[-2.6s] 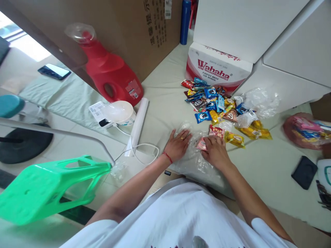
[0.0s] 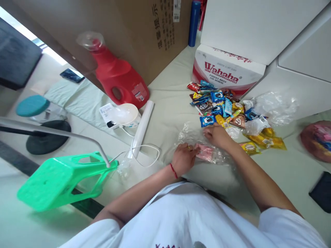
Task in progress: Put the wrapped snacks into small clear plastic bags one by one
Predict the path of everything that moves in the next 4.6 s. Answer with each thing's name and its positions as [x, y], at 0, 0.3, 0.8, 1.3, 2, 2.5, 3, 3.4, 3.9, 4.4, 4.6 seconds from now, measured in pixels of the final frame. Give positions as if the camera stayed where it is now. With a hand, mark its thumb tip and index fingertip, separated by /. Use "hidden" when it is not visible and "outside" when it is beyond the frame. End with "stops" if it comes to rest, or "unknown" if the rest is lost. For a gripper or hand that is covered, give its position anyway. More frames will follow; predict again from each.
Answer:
clear plastic wrap: [205, 148] [194, 150] [195, 152] [213, 155] [213, 160] [274, 150] [324, 142] [323, 135] outside stops
pink snack packet: [205, 152] [198, 151] [196, 150] [205, 153] [211, 157] [270, 149] [323, 142] [322, 135] [330, 139] stops
clear plastic wrap: [233, 131] [233, 131] [233, 131] [233, 131] [233, 131] [233, 131] [233, 131] [233, 131] [237, 140] [209, 153] [212, 153]
left hand: [195, 154]/[200, 150] [189, 153]/[191, 157] [182, 146]/[180, 146] [202, 153]/[205, 152] [211, 163]/[215, 158] [184, 155]/[186, 151] [179, 154]/[182, 151] [180, 154]/[183, 152] [187, 152]/[187, 154] [205, 157]/[201, 159] [207, 161]/[201, 161]
right hand: [205, 135]/[204, 137] [205, 159]/[194, 151] [199, 163]/[191, 154] [219, 158]/[216, 153] [219, 159]/[214, 157] unknown

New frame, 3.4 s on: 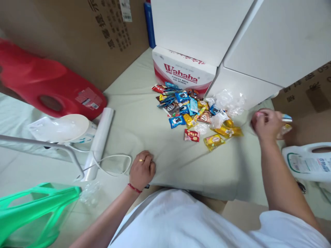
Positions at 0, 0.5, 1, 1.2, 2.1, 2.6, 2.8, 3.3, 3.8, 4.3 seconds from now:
clear plastic wrap: [263, 119] [269, 124] stops
clear plastic wrap: [202, 128] [204, 136] [181, 153] [183, 152] [179, 159] [183, 158] [183, 159] [181, 156] [182, 155] [189, 155]
left hand: [151, 161]/[154, 159] [155, 158]/[156, 161] [174, 159]/[172, 162] [176, 163]/[172, 164] [167, 151]/[170, 158] [172, 161]/[170, 160] [174, 164]/[173, 162] [171, 158]/[169, 157] [172, 156]/[169, 157] [184, 157]/[181, 157]
right hand: [256, 118]/[255, 112] [207, 142]/[207, 142] [191, 157]/[191, 158] [187, 160]/[191, 146] [185, 164]/[181, 160] [192, 156]/[191, 157] [193, 156]/[190, 154] [194, 158]/[193, 156] [193, 156]/[191, 153] [192, 157]/[190, 155]

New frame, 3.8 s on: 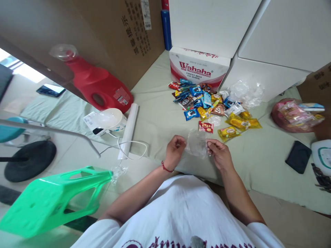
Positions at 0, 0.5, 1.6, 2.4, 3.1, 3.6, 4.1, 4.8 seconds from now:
clear plastic wrap: [197, 144] [203, 144] [201, 147] [195, 144] [194, 145] [196, 145] [192, 151] [187, 149]
left hand: [188, 142]/[185, 143] [199, 143]/[196, 144] [188, 141]/[191, 144] [176, 135]/[183, 139] [178, 144]/[183, 138] [167, 132]/[178, 140] [170, 152]/[169, 152] [173, 146]/[174, 156]
right hand: [207, 143]/[206, 141] [207, 143]/[204, 142] [212, 152]/[213, 138] [224, 148]/[224, 151] [203, 137]/[204, 140] [228, 133]/[226, 130] [217, 144]/[217, 145] [204, 141]/[207, 142]

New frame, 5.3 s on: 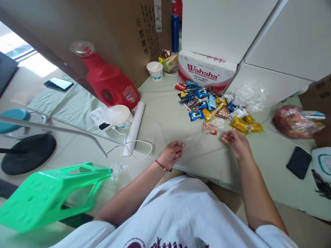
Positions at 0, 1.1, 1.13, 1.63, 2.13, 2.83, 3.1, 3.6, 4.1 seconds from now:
clear plastic wrap: [203, 138] [195, 147] [195, 147] [198, 145] [194, 144] [197, 148] stops
left hand: [186, 146]/[182, 146] [173, 130]/[169, 134] [176, 133]/[172, 134] [182, 132]/[183, 135] [173, 128]/[175, 125] [179, 136]/[183, 131] [187, 133]/[190, 127] stops
right hand: [233, 126]/[229, 133] [219, 152]/[219, 156] [218, 152]/[219, 156] [218, 150]/[219, 154] [217, 151]/[218, 156] [214, 132]/[214, 135] [228, 123]/[227, 123] [223, 118]/[223, 115] [215, 103]/[221, 105]

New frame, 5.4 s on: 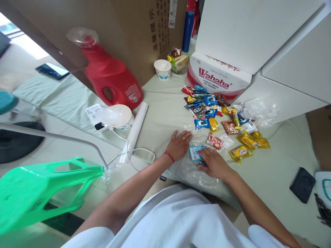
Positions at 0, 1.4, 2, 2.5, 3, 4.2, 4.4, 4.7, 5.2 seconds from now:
light blue snack packet: [197, 153] [203, 157] stops
light blue snack packets: hidden [211, 116] [203, 150] [204, 151] [197, 150] [198, 154] [201, 157] [198, 152] [199, 158]
small light blue snack packet: hidden hidden hidden [214, 146] [205, 151] [208, 147] [208, 147] [209, 146] [211, 144]
left hand: [188, 143]/[194, 136] [188, 144]/[194, 136] [189, 143]/[193, 136] [189, 143]/[193, 137] [189, 143]/[193, 137] [188, 146]/[191, 143] [189, 146]/[192, 142] [189, 146]/[193, 141] [190, 144]/[193, 138]
right hand: [199, 163]/[196, 155] [214, 119]/[214, 114] [204, 156]/[208, 143] [211, 152]/[214, 137] [207, 157]/[203, 141] [198, 164]/[200, 151] [208, 153]/[206, 157] [196, 143]/[203, 142] [210, 140]/[209, 139]

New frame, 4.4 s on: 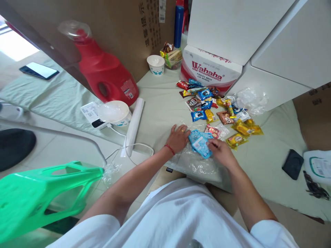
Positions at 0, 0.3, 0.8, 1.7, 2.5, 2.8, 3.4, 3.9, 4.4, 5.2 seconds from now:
clear plastic wrap: [200, 156] [200, 156] [200, 156] [200, 156] [200, 156] [200, 156] [200, 156] [200, 156] [199, 148] [194, 149]
light blue snack packet: [203, 152] [203, 152] [203, 152] [203, 152] [203, 152] [203, 152] [203, 152] [203, 152] [203, 152] [194, 150]
light blue snack packets: [200, 143] [196, 141] [198, 144] [198, 144] [198, 144] [195, 148] [194, 147] [197, 142] [194, 143] [192, 148]
small light blue snack packet: [206, 136] [207, 135] [208, 133] [201, 133] [200, 132] [200, 131] [219, 103] stops
left hand: [187, 138]/[190, 134] [187, 138]/[191, 132] [189, 135]/[191, 129] [185, 135]/[189, 129] [187, 141]/[191, 134] [184, 146]/[192, 138] [188, 146]/[189, 137] [182, 153]/[188, 137] [181, 146]/[183, 133] [178, 144]/[185, 134]
right hand: [206, 141]/[204, 146] [194, 134]/[200, 133] [207, 129]/[206, 129] [204, 127]/[202, 120] [209, 139]/[202, 132] [207, 135]/[202, 130] [204, 131]/[209, 134] [202, 141]/[201, 144] [197, 128]/[196, 125] [201, 147]/[193, 142]

